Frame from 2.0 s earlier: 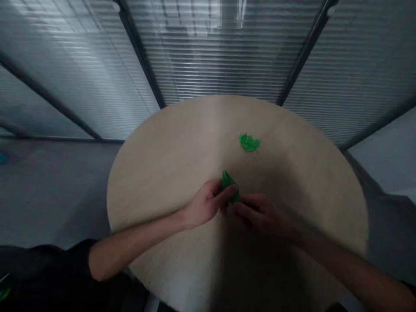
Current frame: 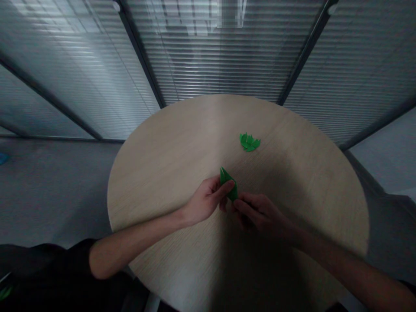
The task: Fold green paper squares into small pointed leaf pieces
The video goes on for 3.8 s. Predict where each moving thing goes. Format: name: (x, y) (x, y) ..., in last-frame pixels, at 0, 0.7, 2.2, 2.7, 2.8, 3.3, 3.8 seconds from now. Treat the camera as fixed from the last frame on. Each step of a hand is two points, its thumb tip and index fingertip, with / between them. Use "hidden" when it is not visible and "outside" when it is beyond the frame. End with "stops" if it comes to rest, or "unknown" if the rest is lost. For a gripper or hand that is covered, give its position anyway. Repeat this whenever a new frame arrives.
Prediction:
folded green paper leaf piece: (228, 185) (229, 185) (238, 193) (241, 188) (241, 188) (243, 191) (242, 194)
left hand: (237, 181)/(231, 196) (238, 182)/(231, 197) (242, 192)/(239, 206) (236, 184)/(235, 202) (236, 184)/(233, 202) (236, 191)/(235, 168) (240, 198)/(232, 185)
right hand: (232, 202)/(234, 216) (233, 202)/(235, 218) (241, 189)/(240, 204) (243, 185)/(242, 201) (244, 183)/(243, 200) (244, 185)/(244, 200) (241, 185)/(241, 196)

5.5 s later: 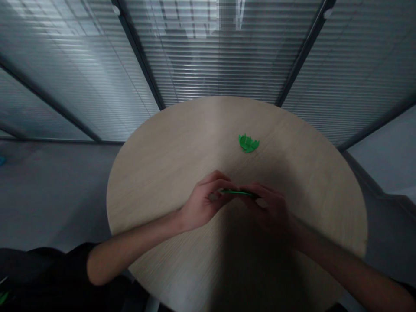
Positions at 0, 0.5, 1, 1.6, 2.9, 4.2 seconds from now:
left hand: (234, 194)/(236, 193) (235, 201)/(238, 195) (230, 199)/(234, 190) (240, 187)/(235, 195) (236, 188)/(231, 196) (241, 194)/(236, 201)
right hand: (241, 196)/(234, 193) (247, 196)/(235, 185) (246, 199)/(240, 191) (247, 198)/(238, 193) (244, 190)/(245, 196) (240, 194)/(242, 200)

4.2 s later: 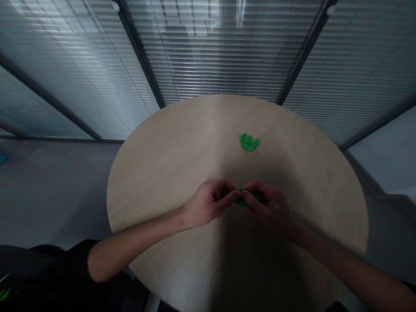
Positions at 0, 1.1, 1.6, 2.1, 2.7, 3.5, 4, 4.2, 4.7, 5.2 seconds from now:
left hand: (241, 193)/(237, 200) (242, 196)/(234, 197) (237, 194)/(234, 197) (234, 187)/(229, 194) (232, 190)/(224, 199) (237, 210)/(235, 209) (235, 206)/(235, 205) (236, 206)/(236, 205) (234, 201)/(231, 204) (232, 201)/(228, 204)
right hand: (241, 193)/(242, 199) (240, 196)/(238, 200) (241, 194)/(238, 200) (245, 187)/(244, 195) (239, 189)/(238, 195) (241, 199)/(237, 200) (241, 207)/(237, 206) (242, 206)/(237, 205) (242, 204)/(240, 204) (241, 202)/(243, 205)

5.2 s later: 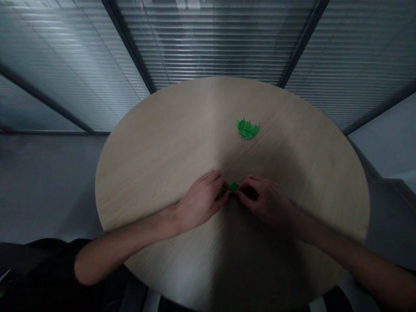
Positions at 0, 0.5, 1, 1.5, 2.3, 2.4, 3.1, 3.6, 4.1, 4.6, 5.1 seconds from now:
left hand: (229, 192)/(225, 195) (230, 191)/(225, 194) (228, 192)/(226, 194) (228, 192)/(226, 194) (227, 201)/(231, 194) (227, 201)/(230, 195) (222, 205)/(227, 195) stops

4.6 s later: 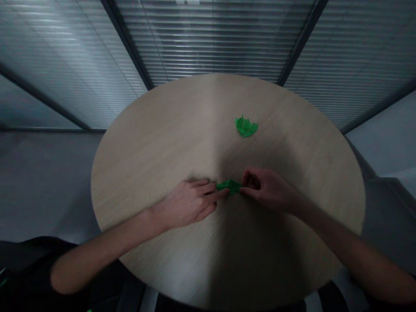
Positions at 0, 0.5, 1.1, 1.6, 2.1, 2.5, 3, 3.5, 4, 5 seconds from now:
left hand: (218, 202)/(227, 192) (219, 202)/(228, 192) (215, 202)/(225, 193) (217, 194)/(223, 188) (226, 193)/(226, 185) (226, 186)/(224, 169) (230, 187)/(226, 193) (227, 194)/(227, 190) stops
right hand: (241, 190)/(245, 188) (238, 188)/(242, 188) (238, 190)/(243, 190) (238, 190)/(243, 190) (239, 189)/(234, 181) (236, 186)/(237, 188) (234, 190)/(235, 189) (234, 189)/(234, 188) (239, 188)/(232, 186) (232, 192)/(228, 191)

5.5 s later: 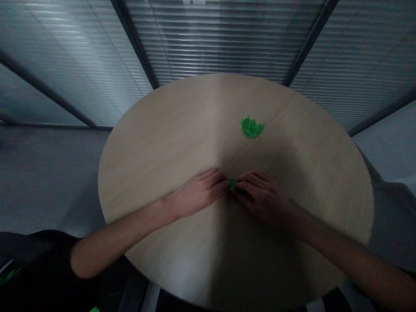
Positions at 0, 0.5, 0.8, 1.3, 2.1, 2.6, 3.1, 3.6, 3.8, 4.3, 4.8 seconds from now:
left hand: (228, 192)/(229, 191) (228, 189)/(225, 189) (228, 188)/(225, 190) (227, 186)/(224, 189) (227, 186)/(224, 190) (226, 187)/(224, 189) (225, 185)/(224, 184) (226, 185)/(224, 184) (225, 186)/(226, 187) (230, 188)/(229, 190) (233, 192)/(233, 192)
right hand: (234, 191)/(233, 192) (236, 190)/(236, 190) (235, 189)/(238, 191) (235, 188)/(239, 190) (236, 187)/(239, 190) (236, 187)/(240, 187) (239, 188)/(237, 181) (238, 181)/(236, 181) (241, 187)/(238, 188) (241, 188)/(236, 190) (241, 187)/(238, 185)

